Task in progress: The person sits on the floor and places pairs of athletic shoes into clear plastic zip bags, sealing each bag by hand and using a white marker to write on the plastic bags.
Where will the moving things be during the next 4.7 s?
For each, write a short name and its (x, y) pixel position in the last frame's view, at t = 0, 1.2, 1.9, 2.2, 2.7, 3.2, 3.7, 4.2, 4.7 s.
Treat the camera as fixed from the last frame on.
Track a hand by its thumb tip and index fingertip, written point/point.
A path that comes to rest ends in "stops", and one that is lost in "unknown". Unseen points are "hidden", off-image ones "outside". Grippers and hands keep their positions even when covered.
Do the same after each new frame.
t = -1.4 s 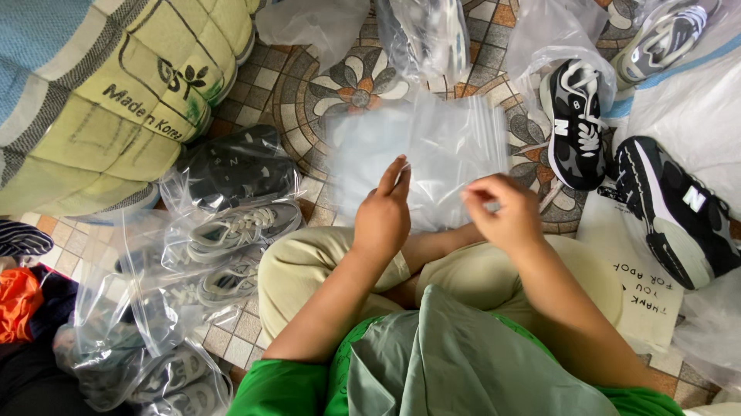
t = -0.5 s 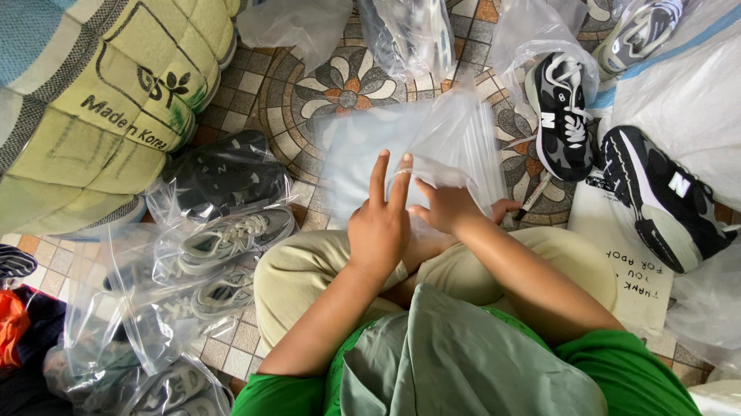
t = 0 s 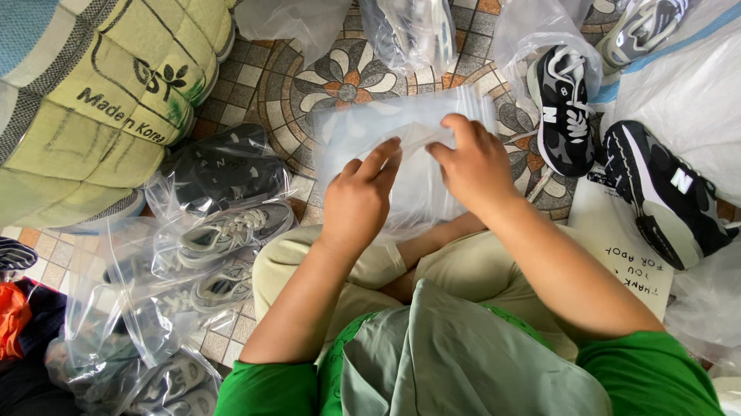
clear plastic zip bag: (415, 179) (431, 165) (440, 177) (447, 174) (449, 179) (439, 175) (402, 172) (379, 163) (373, 154)
black New Balance sneaker: (665, 192) (665, 192) (648, 197) (614, 207) (615, 205) (613, 225) (442, 179) (422, 137) (415, 128)
left hand: (375, 178)/(397, 156) (379, 219)/(407, 187) (396, 223)/(398, 163) (402, 221)/(403, 160) (413, 227)/(412, 165) (418, 218)/(420, 165) (425, 225)/(441, 176) (425, 220)/(438, 180) (419, 220)/(426, 183)
right hand: (437, 159)/(432, 149) (492, 177)/(475, 155) (656, 242)/(702, 233) (631, 265)/(659, 261) (642, 266)/(668, 254) (671, 291)/(716, 272) (475, 233)/(492, 210) (442, 177)/(463, 159) (425, 167)/(433, 141)

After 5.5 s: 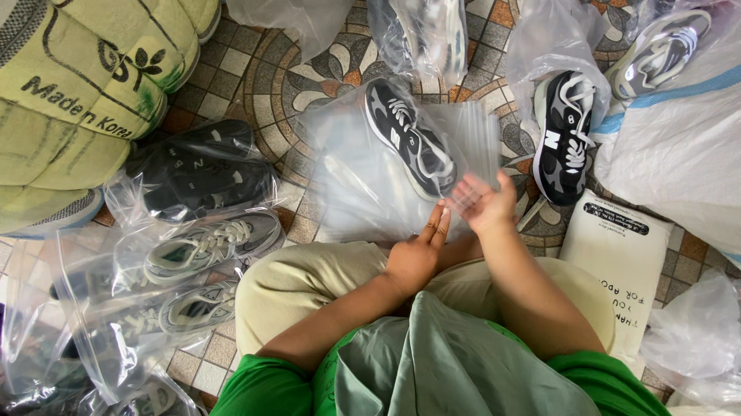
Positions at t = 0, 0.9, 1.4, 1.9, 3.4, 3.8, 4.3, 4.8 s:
clear plastic zip bag: (380, 159) (391, 157) (398, 163) (398, 162) (393, 159) (388, 166) (388, 170) (381, 157)
black New Balance sneaker: (563, 136) (563, 136) (560, 145) (560, 158) (575, 253) (482, 227) (409, 179) (380, 148)
left hand: (430, 253)/(446, 215) (415, 248)/(430, 208) (410, 246)/(435, 210) (417, 249)/(431, 212) (425, 239)/(435, 199) (427, 239)/(441, 199) (439, 252)/(451, 210) (423, 233)/(438, 201)
right hand: (503, 172)/(465, 177) (455, 182)/(462, 192) (585, 120)/(575, 104) (596, 155)/(593, 144) (632, 291)/(647, 258) (516, 272)/(528, 244) (448, 237)/(458, 216) (422, 205)/(423, 184)

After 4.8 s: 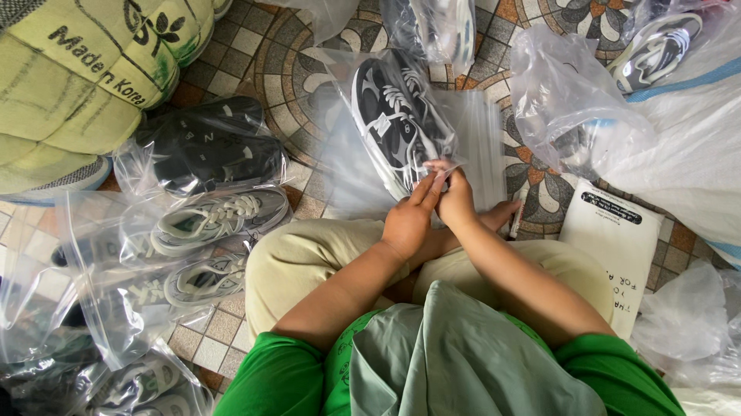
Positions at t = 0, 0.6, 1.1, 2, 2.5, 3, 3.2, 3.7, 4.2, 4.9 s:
clear plastic zip bag: (391, 133) (388, 136) (394, 138) (405, 127) (451, 145) (458, 183) (458, 193) (475, 195) (463, 185) (462, 161)
black New Balance sneaker: (419, 106) (389, 106) (382, 105) (397, 103) (465, 145) (468, 183) (466, 192) (481, 192) (470, 188) (478, 182)
black New Balance sneaker: (388, 127) (358, 130) (359, 132) (373, 111) (430, 148) (432, 176) (430, 189) (454, 193) (446, 183) (467, 180)
left hand: (429, 210)/(447, 176) (417, 214)/(435, 178) (403, 188)/(389, 195) (362, 151)/(333, 146) (356, 126)/(351, 119) (386, 181)/(386, 178) (380, 204)/(385, 203) (403, 233)/(396, 197) (376, 179)/(373, 171) (505, 164)/(503, 115)
right hand: (429, 183)/(430, 162) (419, 187)/(410, 186) (472, 157)/(481, 143) (468, 92)/(466, 106) (555, 112)/(553, 132) (556, 180)/(557, 201) (548, 210)/(536, 227) (584, 203)/(571, 185) (551, 183)/(559, 174) (560, 141)/(564, 134)

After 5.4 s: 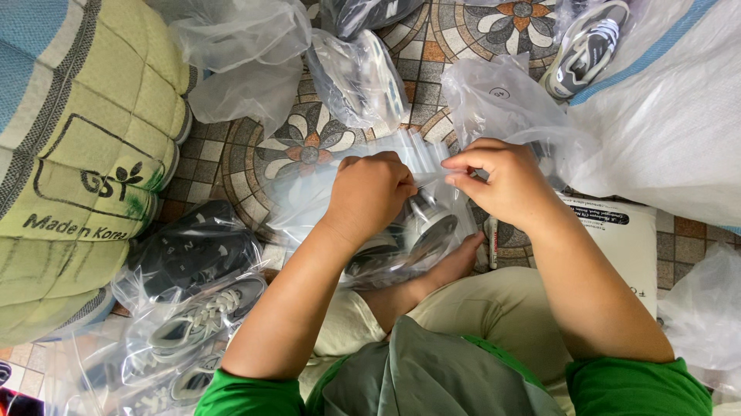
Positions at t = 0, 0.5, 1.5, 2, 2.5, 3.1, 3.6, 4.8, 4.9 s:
clear plastic zip bag: (394, 220) (391, 240) (400, 249) (399, 250) (402, 233) (390, 231) (406, 229) stops
black New Balance sneaker: (428, 225) (425, 239) (429, 241) (423, 251) (431, 229) (415, 232) (434, 224) (422, 224) (419, 223)
black New Balance sneaker: (373, 251) (378, 263) (389, 289) (370, 278) (376, 259) (353, 254) (376, 258) stops
left hand: (410, 194)/(406, 195) (403, 223)/(400, 217) (401, 252)/(390, 240) (381, 249)/(389, 255) (402, 222)/(400, 224) (388, 204)/(389, 209) (418, 201)/(414, 199) (400, 206)/(395, 201) (400, 206)/(394, 201)
right hand: (454, 182)/(448, 171) (446, 207)/(439, 208) (440, 222)/(451, 229) (445, 238)/(444, 240) (450, 212)/(453, 213) (431, 209)/(428, 205) (448, 190)/(443, 191) (425, 201)/(428, 196) (420, 195)/(428, 198)

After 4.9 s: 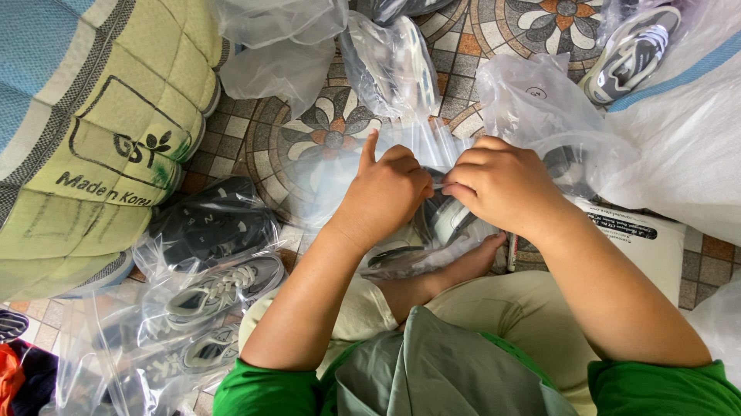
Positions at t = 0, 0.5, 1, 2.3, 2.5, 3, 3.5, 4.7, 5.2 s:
clear plastic zip bag: (426, 222) (426, 224) (420, 223) (415, 220) (412, 220) (409, 219) (403, 222) (405, 220) (397, 222)
black New Balance sneaker: (394, 248) (393, 250) (393, 241) (395, 235) (395, 230) (392, 223) (391, 221) (387, 223) (382, 229)
left hand: (428, 199)/(422, 192) (428, 196)/(425, 193) (415, 203)/(408, 200) (408, 198)/(401, 195) (409, 201)/(397, 198) (399, 202)/(392, 203) (386, 207)/(379, 207) (347, 219)/(342, 219) (366, 221)/(362, 215)
right hand: (451, 189)/(460, 192) (445, 185)/(455, 196) (444, 188)/(453, 196) (425, 194)/(431, 192) (424, 188)/(434, 199) (418, 197)/(424, 196) (413, 196)/(418, 201) (389, 208)/(392, 212) (375, 206)/(381, 219)

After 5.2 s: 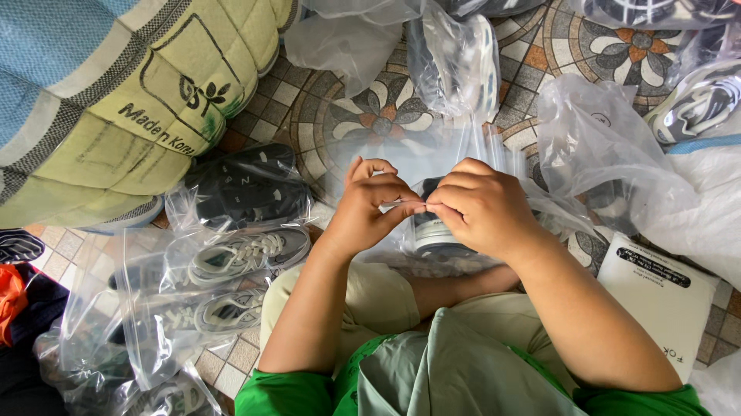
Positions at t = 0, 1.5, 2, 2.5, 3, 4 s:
clear plastic zip bag: (457, 222) (466, 221) (459, 221) (461, 223) (444, 158) (438, 212)
black New Balance sneaker: hidden (507, 246) (496, 229) (503, 226) (487, 158) (448, 188)
black New Balance sneaker: (440, 225) (457, 221) (436, 215) (440, 218) (417, 146) (417, 222)
left hand: (423, 214)/(421, 207) (386, 215)/(381, 183) (408, 197)/(404, 196) (415, 216)/(415, 197) (395, 103)/(396, 114) (480, 295)/(474, 294)
right hand: (439, 201)/(443, 216) (459, 198)/(462, 204) (500, 210)/(501, 215) (510, 218)/(509, 221) (513, 134)/(511, 140) (522, 240)/(526, 237)

